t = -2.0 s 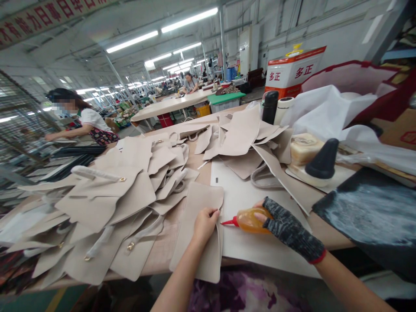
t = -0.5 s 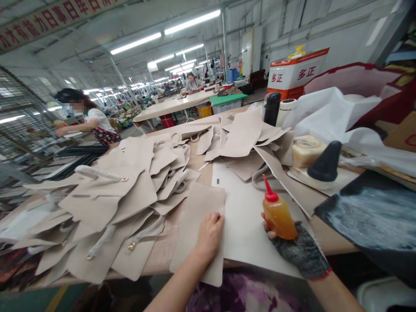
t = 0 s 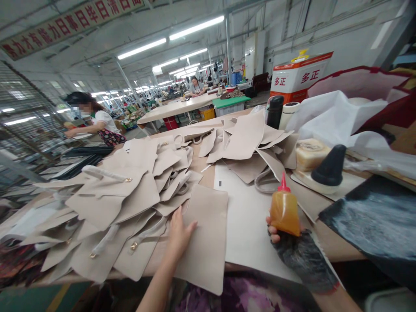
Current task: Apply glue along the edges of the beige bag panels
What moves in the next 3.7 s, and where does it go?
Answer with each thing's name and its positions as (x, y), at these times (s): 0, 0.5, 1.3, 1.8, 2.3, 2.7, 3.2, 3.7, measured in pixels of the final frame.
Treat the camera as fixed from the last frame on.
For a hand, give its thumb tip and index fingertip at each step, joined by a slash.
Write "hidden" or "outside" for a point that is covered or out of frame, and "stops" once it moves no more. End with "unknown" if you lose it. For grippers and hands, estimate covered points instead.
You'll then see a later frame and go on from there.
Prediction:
amber glue bottle with red nozzle: (285, 211) (280, 216) stops
beige bag panel: (203, 237) (204, 242) (224, 251) (226, 249) (219, 250) (214, 248) (208, 243) (203, 240)
left hand: (195, 222)/(187, 209) (192, 223)/(189, 219) (211, 261)/(210, 240) (209, 260)/(207, 241) (202, 248)/(196, 236) (201, 245)/(193, 235) (194, 239)/(186, 229) (187, 234)/(179, 225)
right hand: (292, 219)/(276, 216) (287, 234)/(298, 222) (233, 222)/(232, 228) (237, 213)/(233, 218) (238, 216)/(234, 218) (234, 227)/(231, 235) (233, 248)/(230, 244) (236, 260)/(237, 259)

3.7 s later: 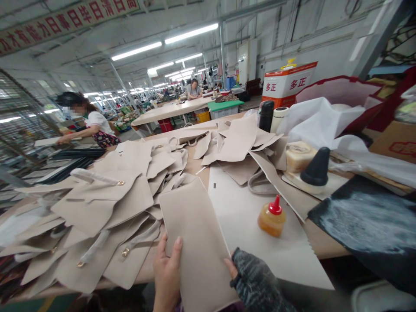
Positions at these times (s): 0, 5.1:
amber glue bottle with red nozzle: (272, 218) (258, 214)
beige bag panel: (197, 243) (262, 133)
left hand: (180, 237)/(173, 228) (211, 223)/(217, 224)
right hand: (230, 262)/(231, 260) (265, 212)/(265, 203)

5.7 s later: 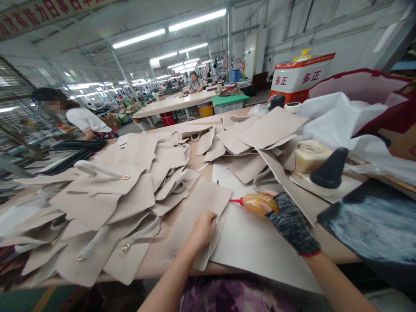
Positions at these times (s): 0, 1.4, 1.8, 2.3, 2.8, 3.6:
amber glue bottle with red nozzle: (258, 204) (257, 223) (255, 241) (255, 257) (294, 224) (281, 223)
left hand: (214, 220)/(220, 218) (214, 220)/(219, 219) (215, 221)/(219, 219) (215, 222)/(220, 220) (218, 231)/(224, 230) (189, 217)/(187, 213)
right hand: (264, 202)/(262, 193) (264, 217)/(263, 210) (262, 233)/(261, 225) (260, 245)/(257, 237) (305, 226)/(277, 226) (283, 238)/(296, 222)

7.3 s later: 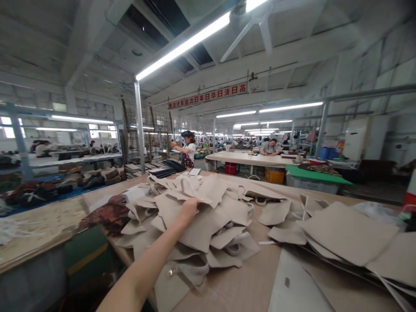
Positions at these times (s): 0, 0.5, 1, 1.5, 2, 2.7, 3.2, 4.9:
beige bag panel: (202, 189) (249, 276) outside outside outside (256, 309) (256, 311) outside
left hand: (198, 202)/(200, 202) (241, 201)/(244, 202) outside outside outside outside outside outside

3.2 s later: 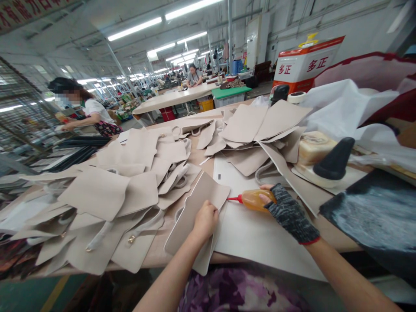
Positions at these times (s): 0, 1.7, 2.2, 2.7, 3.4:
amber glue bottle with red nozzle: (256, 200) (255, 253) (286, 206) (284, 214) (283, 216)
beige bag panel: (198, 220) (199, 220) (199, 222) (199, 227) (205, 232)
left hand: (216, 211)/(219, 217) (219, 213)/(220, 217) (222, 230)/(229, 224) (184, 224)/(184, 213) (185, 243)/(188, 228)
right hand: (263, 195)/(262, 188) (262, 240)/(259, 233) (293, 214)/(275, 209) (285, 224)/(296, 213) (228, 209)/(227, 202)

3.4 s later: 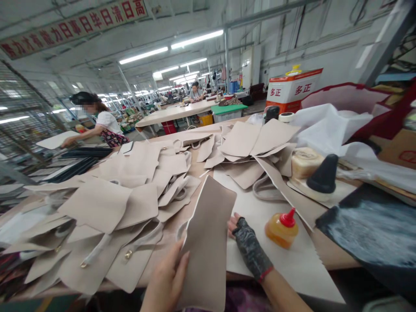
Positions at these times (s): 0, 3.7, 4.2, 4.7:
amber glue bottle with red nozzle: (281, 229) hidden (314, 238) (279, 232)
beige bag panel: (207, 243) (265, 138) stops
beige bag panel: (96, 203) (182, 184) (199, 237) (199, 244)
left hand: (186, 255)/(189, 240) (142, 198)/(145, 187) (211, 292)/(213, 280) (207, 225)/(208, 226)

